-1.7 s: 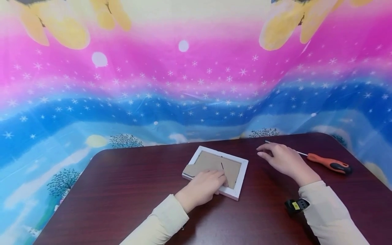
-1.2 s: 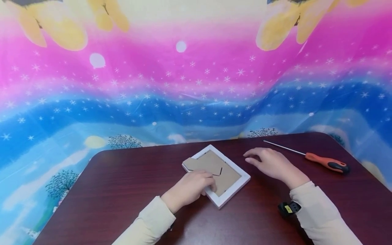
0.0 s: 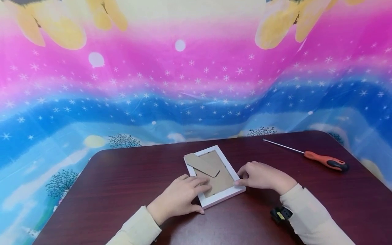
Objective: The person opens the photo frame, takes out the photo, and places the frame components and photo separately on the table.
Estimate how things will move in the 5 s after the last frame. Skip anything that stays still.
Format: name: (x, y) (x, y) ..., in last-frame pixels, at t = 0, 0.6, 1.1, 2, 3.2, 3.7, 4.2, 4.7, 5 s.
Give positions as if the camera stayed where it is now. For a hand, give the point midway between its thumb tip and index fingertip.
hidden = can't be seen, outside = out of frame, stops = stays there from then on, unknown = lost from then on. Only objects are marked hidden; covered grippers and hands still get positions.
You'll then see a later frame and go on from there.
pink photo frame: (215, 176) (215, 174) (215, 169) (218, 161) (220, 160) (218, 158) (218, 155) stops
brown backing board with stand: (214, 174) (214, 172) (213, 167) (214, 157) hidden hidden hidden hidden hidden
left hand: (210, 200) (210, 200) (211, 192) (210, 175) (205, 159) stops
right hand: (238, 183) (239, 183) (239, 176) (239, 157) (240, 148) (235, 147) (234, 151) (232, 157) (233, 156)

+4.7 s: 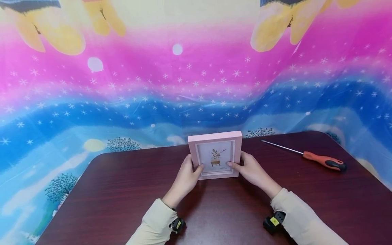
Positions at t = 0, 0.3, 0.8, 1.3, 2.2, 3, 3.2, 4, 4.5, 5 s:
pink photo frame: (216, 156) (217, 156) (217, 154) (224, 157) (243, 158) (248, 163) stops
photo of a potted plant: (216, 157) (217, 157) (217, 155) (223, 157) (243, 158) (247, 162) stops
left hand: (204, 160) (205, 161) (204, 159) (211, 163) (229, 163) (233, 166) (233, 168) (232, 165) (230, 160) (229, 156)
right hand: (231, 158) (232, 157) (233, 156) (239, 157) (261, 156) (266, 157) stops

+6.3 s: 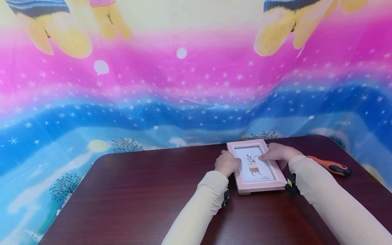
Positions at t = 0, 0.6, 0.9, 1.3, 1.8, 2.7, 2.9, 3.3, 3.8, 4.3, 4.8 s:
pink photo frame: (255, 165) (253, 163) (252, 163) (247, 164) (232, 166) (192, 171) (184, 170) (166, 170) (137, 169) (117, 174) (115, 179)
left hand: (233, 157) (233, 157) (234, 159) (229, 161) (215, 164) (176, 170) (168, 170) (148, 170) (120, 173) (102, 182) (99, 186)
right hand: (265, 159) (264, 157) (263, 154) (261, 152) (260, 157) (258, 159) (258, 159) stops

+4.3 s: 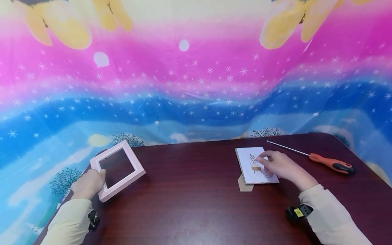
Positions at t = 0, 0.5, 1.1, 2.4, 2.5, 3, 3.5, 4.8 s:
left hand: (102, 178) (99, 181) (101, 185) (122, 166) (126, 164) (150, 159) (177, 161) (196, 168)
right hand: (260, 159) (260, 160) (260, 161) (260, 161) (260, 162) (259, 160) (258, 160) (255, 174)

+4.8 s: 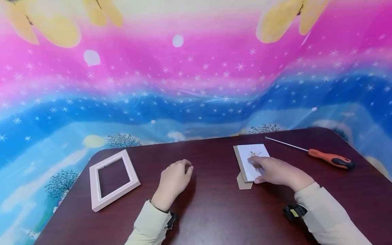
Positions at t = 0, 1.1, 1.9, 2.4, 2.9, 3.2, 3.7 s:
right hand: (253, 172) (255, 174) (251, 175) (249, 167) (273, 163) (277, 167) (277, 166)

